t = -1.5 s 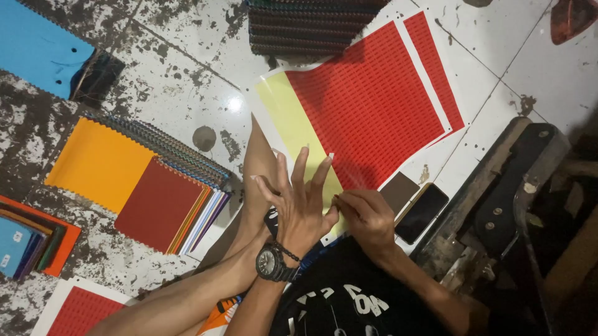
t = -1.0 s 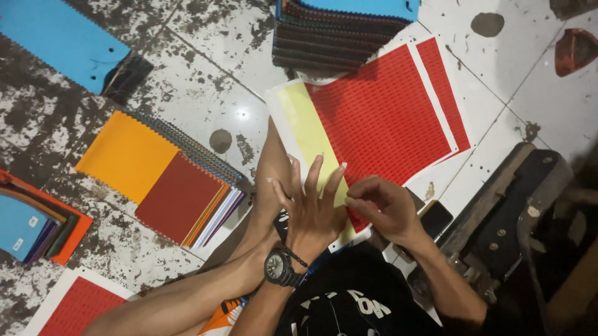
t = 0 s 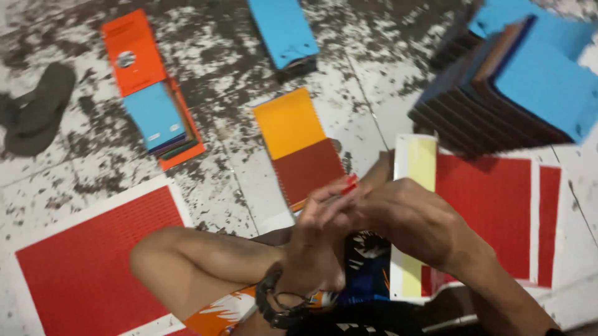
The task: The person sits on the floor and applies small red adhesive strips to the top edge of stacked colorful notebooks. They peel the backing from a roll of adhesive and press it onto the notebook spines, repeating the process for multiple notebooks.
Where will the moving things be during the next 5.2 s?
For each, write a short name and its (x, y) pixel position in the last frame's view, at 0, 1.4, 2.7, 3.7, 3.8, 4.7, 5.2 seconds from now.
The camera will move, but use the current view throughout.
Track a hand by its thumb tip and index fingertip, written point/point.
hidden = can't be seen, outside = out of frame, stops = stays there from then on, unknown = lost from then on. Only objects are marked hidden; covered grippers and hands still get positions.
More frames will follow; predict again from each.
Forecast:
fabric swatch book with yellow and maroon pages: (301, 154) (313, 154) stops
left hand: (334, 220)/(355, 195) (260, 132)/(265, 124) (231, 119)/(225, 95) (240, 127)/(260, 118) (240, 125)/(262, 116) (251, 122)/(266, 119) (247, 128)/(245, 93)
right hand: (353, 219)/(350, 223) (277, 111)/(278, 114) (294, 130)/(291, 127) (278, 109)/(281, 112) (280, 110)/(282, 114) (285, 107)/(289, 102) (286, 109)/(286, 105)

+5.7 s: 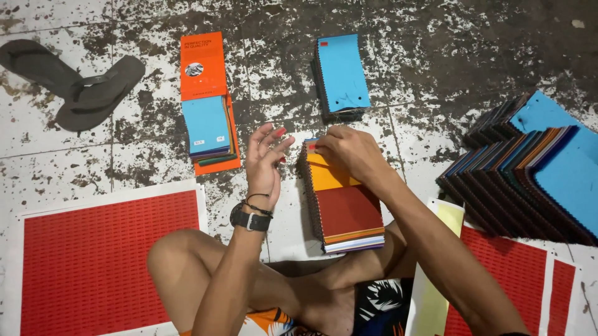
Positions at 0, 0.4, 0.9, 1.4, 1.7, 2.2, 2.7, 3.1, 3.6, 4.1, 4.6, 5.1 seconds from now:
left hand: (280, 152)/(269, 126) (288, 150)/(291, 132) (308, 150)/(309, 142) (308, 149)/(310, 148) (309, 149)/(309, 150) (314, 170)/(310, 170) (299, 151)/(299, 144) (305, 148)/(306, 138) (286, 137)/(284, 125) (291, 139)/(291, 122) (295, 144)/(296, 129) (296, 162)/(306, 160)
right hand: (321, 149)/(321, 148) (322, 147)/(322, 149) (328, 144)/(326, 148) (329, 136)/(332, 135) (330, 138)/(330, 136) (322, 144)/(325, 150) (317, 147)/(321, 149) (318, 145)/(321, 150) (320, 139)/(322, 135) (320, 143)/(319, 142) (323, 144)/(323, 145) (320, 147)/(319, 152)

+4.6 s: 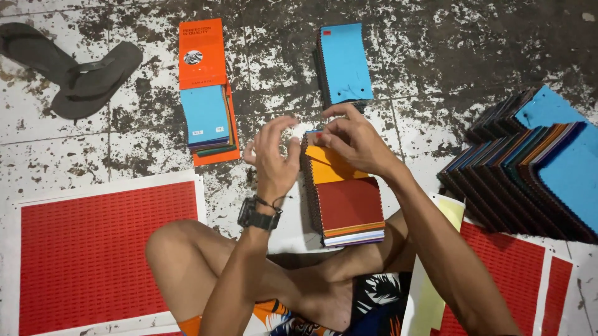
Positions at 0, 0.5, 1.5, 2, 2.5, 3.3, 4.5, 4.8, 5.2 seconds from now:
left hand: (296, 137)/(297, 121) (296, 155)/(306, 153) (295, 148)/(312, 144) (304, 158)/(311, 138) (305, 156)/(312, 153) (282, 132)/(287, 111) (296, 147)/(311, 146) (302, 148)/(314, 145) (292, 153)/(306, 140)
right hand: (324, 138)/(325, 138) (321, 141)/(320, 145) (331, 134)/(334, 125) (336, 150)/(339, 150) (332, 140)/(337, 141) (323, 151)/(322, 151) (326, 147)/(327, 151) (323, 152)/(331, 147) (328, 142)/(332, 138)

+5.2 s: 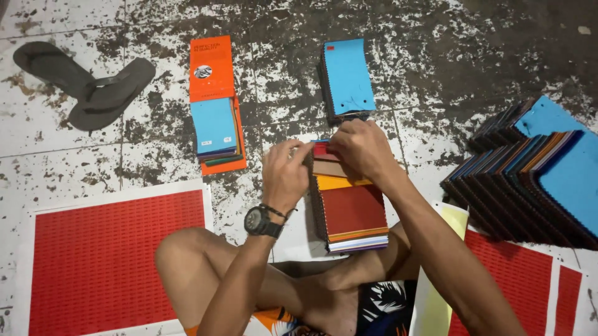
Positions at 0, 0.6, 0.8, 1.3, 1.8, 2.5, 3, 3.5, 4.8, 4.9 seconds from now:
left hand: (297, 160)/(311, 147) (316, 141)/(317, 116) (324, 145)/(323, 118) (306, 144)/(303, 131) (301, 152)/(312, 146) (305, 157)/(318, 150) (299, 162)/(313, 143) (298, 164)/(314, 146) (336, 189)/(312, 175) (337, 190)/(316, 175)
right hand: (332, 149)/(336, 146) (334, 151)/(329, 148) (329, 153)/(323, 150) (336, 150)/(333, 150) (330, 151)/(331, 153) (332, 147)/(332, 139) (332, 153)/(337, 154) (340, 170)/(313, 130) (394, 194)/(396, 178) (399, 174)/(394, 168)

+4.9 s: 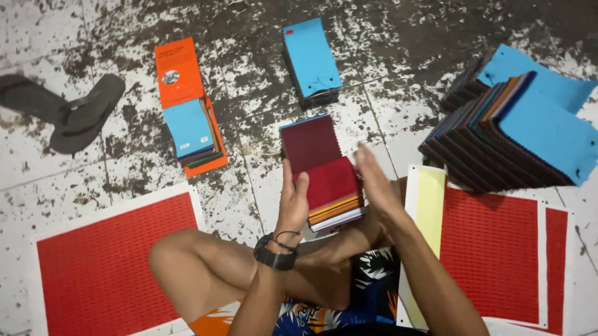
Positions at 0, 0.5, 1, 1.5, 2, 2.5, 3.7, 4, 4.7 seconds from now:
fabric swatch book with yellow and maroon pages: (321, 173) (314, 177) (303, 170) stops
left hand: (303, 173)/(285, 162) (305, 178)/(283, 156) (418, 243)/(418, 235) (422, 301)/(452, 270) (419, 301)/(448, 273) (414, 304)/(450, 271) (439, 293)/(438, 293) (444, 283)/(442, 283) (420, 301)/(445, 264)
right hand: (360, 148)/(360, 143) (341, 162)/(348, 142) (477, 251)/(476, 239) (425, 288)/(439, 280) (423, 290)/(430, 288) (434, 285)/(439, 284) (450, 301)/(437, 303) (438, 299)/(442, 293) (424, 298)/(429, 292)

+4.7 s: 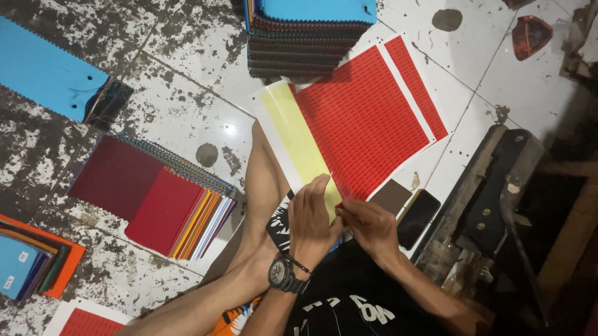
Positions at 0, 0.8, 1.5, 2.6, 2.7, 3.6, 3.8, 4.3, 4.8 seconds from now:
left hand: (336, 218)/(328, 178) (336, 218)/(329, 182) (337, 210)/(325, 179) (341, 216)/(329, 172) (340, 223)/(331, 178) (331, 213)/(322, 171) (329, 213)/(322, 171) (333, 213)/(323, 173) (324, 204)/(300, 165)
right hand: (338, 212)/(338, 205) (339, 208)/(338, 204) (346, 212)/(337, 201) (342, 219)/(345, 205) (338, 217)/(343, 205) (335, 209)/(337, 202) (334, 209)/(334, 207) (343, 203)/(343, 194) (342, 199)/(328, 186)

